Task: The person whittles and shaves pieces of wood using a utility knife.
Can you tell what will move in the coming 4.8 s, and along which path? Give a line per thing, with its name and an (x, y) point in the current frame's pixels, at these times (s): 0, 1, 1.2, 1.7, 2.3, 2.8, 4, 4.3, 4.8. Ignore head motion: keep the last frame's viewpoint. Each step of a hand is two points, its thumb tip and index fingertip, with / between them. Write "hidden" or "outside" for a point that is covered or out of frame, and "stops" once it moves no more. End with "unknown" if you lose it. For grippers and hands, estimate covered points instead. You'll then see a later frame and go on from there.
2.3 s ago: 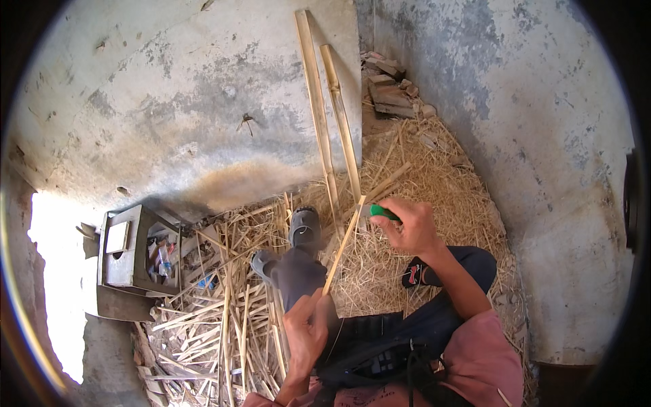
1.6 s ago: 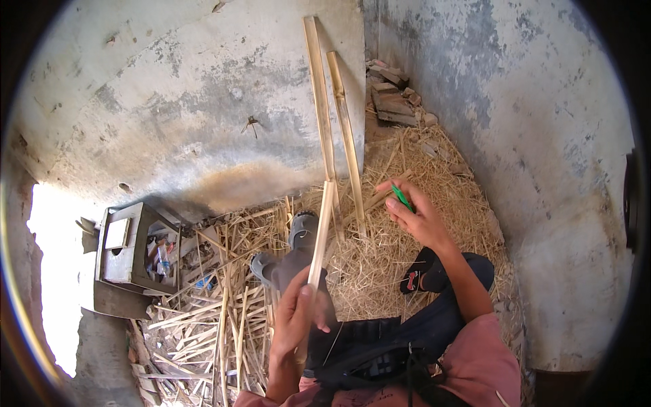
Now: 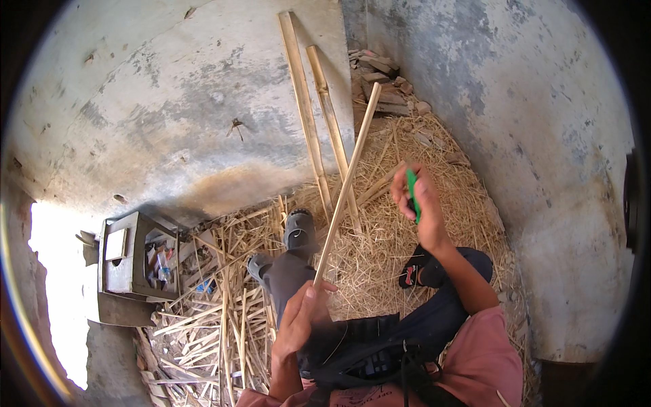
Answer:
thin bamboo strip: (340, 209) (347, 204) (345, 206) (350, 248) (338, 214) (337, 226) (341, 219) (339, 214) (336, 231)
green utility knife: (412, 185) (340, 271) (341, 268) (415, 159) (337, 270) (357, 225) (338, 267) (336, 269) (351, 233)
left hand: (313, 285)/(331, 297) (325, 287)/(319, 289) (323, 287)/(320, 286) (323, 311)/(322, 314) (319, 293)/(319, 296) (317, 299)/(321, 309) (310, 292)/(323, 309) (311, 289)/(325, 307) (310, 300)/(322, 316)
right hand: (421, 180)/(394, 175) (335, 285)/(341, 265) (338, 279)/(343, 263) (406, 163)/(407, 162) (332, 283)/(336, 266) (352, 234)/(357, 222) (332, 279)/(333, 262) (330, 281)/(336, 263) (341, 249)/(349, 235)

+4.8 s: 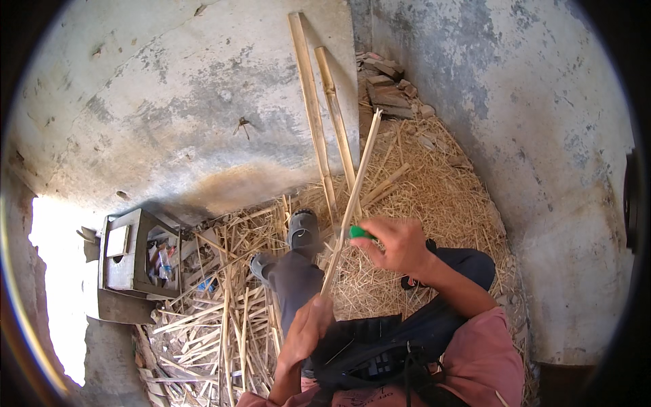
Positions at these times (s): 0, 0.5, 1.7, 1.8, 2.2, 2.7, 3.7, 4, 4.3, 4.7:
thin bamboo strip: (344, 230) (326, 234) (355, 255) (340, 252) (341, 222) (343, 224) (339, 237) (357, 241) (360, 240) (347, 235)
green utility knife: (359, 232) (362, 237) (429, 156) (433, 161) (346, 261) (350, 256) (395, 192) (393, 204) (397, 203) (383, 212)
left hand: (316, 298)/(328, 314) (310, 297)/(314, 304) (327, 317)/(326, 322) (320, 313)/(322, 319) (316, 294)/(323, 303) (325, 303)/(326, 307) (309, 296)/(330, 312) (327, 296)/(336, 274) (330, 298)/(337, 270) (328, 290)/(334, 273)
right hand: (350, 248)/(357, 234) (353, 249)/(359, 232) (415, 164)/(418, 167) (424, 162)/(424, 163) (341, 273)/(347, 257) (344, 269)/(351, 252) (382, 196)/(385, 184) (369, 218)/(360, 203) (371, 215)/(363, 203) (372, 219)/(368, 212)

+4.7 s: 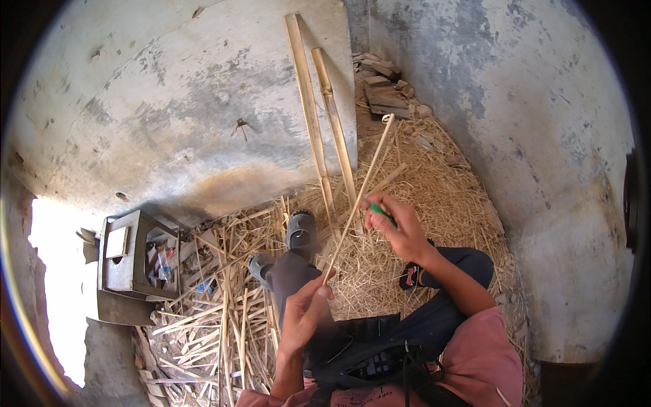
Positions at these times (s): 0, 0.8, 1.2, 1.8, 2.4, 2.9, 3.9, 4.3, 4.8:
thin bamboo strip: (344, 234) (342, 221) (351, 254) (340, 226) (344, 241) (333, 237) (344, 227) (326, 250) (354, 246)
green utility knife: (379, 211) (353, 245) (423, 162) (348, 254) (375, 214) (361, 231) (354, 250) (418, 163) (392, 202)
left hand: (325, 289)/(332, 272) (327, 287)/(322, 273) (327, 310)/(326, 295) (323, 295)/(326, 279) (322, 305)/(327, 292) (319, 304)/(320, 289) (326, 300)/(322, 285) (312, 312)/(323, 302) (330, 299)/(347, 289)
right hand: (369, 218)/(365, 211) (347, 259)/(353, 242) (408, 172)/(410, 171) (341, 266)/(346, 249) (366, 221)/(372, 210) (357, 236)/(362, 222) (348, 258)/(353, 241) (411, 167)/(412, 165) (368, 214)/(358, 198)

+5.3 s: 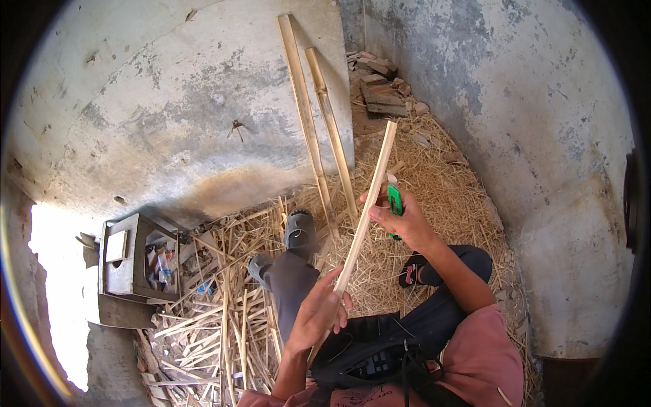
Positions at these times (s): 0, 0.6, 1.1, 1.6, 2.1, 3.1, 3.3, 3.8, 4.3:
thin bamboo strip: (357, 242) (341, 217) (340, 218) (334, 232) (341, 263) (317, 277) (298, 269) (330, 221) (343, 213)
green utility knife: (395, 198) (351, 252) (348, 250) (350, 239) (384, 183) (391, 199) (404, 177) (348, 257) (348, 258)
left hand: (334, 296)/(339, 270) (325, 288)/(329, 267) (324, 288)/(330, 271) (321, 295)/(326, 279) (322, 320)/(330, 307) (308, 306)/(308, 286) (293, 297)/(287, 276) (312, 292)/(312, 274) (321, 294)/(321, 274)
right hand: (370, 211)/(360, 200) (343, 265)/(348, 245) (341, 263)/(347, 242) (342, 252)/(350, 237) (374, 188)/(381, 182) (389, 208)/(387, 199) (396, 188)/(400, 177) (340, 269)/(344, 249) (341, 271)/(346, 251)

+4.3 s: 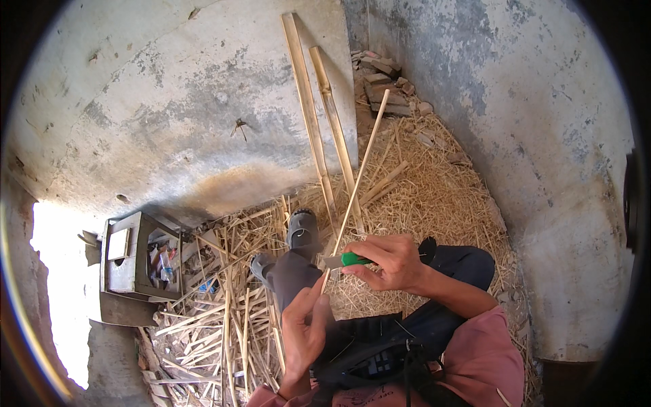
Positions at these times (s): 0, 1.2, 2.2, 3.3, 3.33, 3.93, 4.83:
thin bamboo strip: (347, 214) (344, 247) (345, 289) (358, 237) (359, 238) (358, 236) (353, 220)
green utility knife: (352, 259) (375, 210) (436, 145) (394, 212) (395, 212) (392, 218) (359, 257)
left hand: (325, 295)/(325, 275) (324, 312)/(327, 295) (320, 341)/(326, 329) (331, 309)/(332, 273) (331, 309)/(333, 273) (332, 297)/(333, 271) (332, 295)/(330, 269)
right hand: (344, 272)/(350, 253) (365, 221)/(373, 207) (420, 140)/(423, 139) (373, 226)/(364, 206) (373, 227)/(364, 206) (379, 229)/(374, 211) (353, 269)/(358, 250)

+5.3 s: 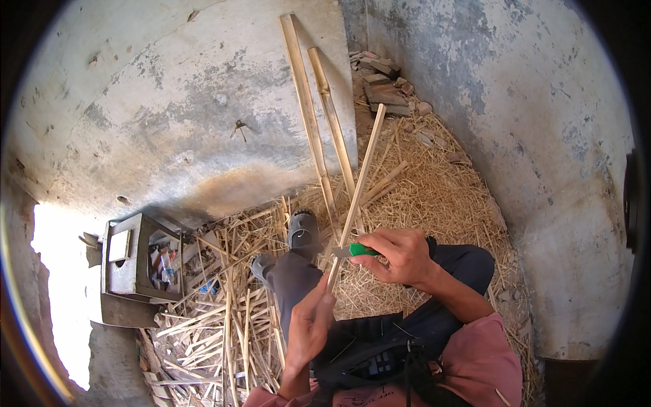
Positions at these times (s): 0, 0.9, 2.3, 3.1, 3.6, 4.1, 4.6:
thin bamboo strip: (348, 226) (343, 250) (305, 265) (346, 231) (343, 232) (345, 261) (343, 288)
green utility knife: (360, 249) (369, 227) (432, 164) (346, 271) (347, 266) (391, 195) (449, 160)
left hand: (330, 298)/(329, 274) (326, 308)/(325, 287) (295, 314)/(294, 296) (323, 297)/(319, 276) (322, 299)/(320, 277) (321, 314)/(322, 298) (319, 335)/(320, 321)
right hand: (353, 262)/(360, 243) (359, 242)/(367, 227) (419, 180)/(431, 168) (343, 283)/(344, 262) (343, 277)/(346, 257) (381, 211)/(386, 201) (438, 160)/(441, 156)

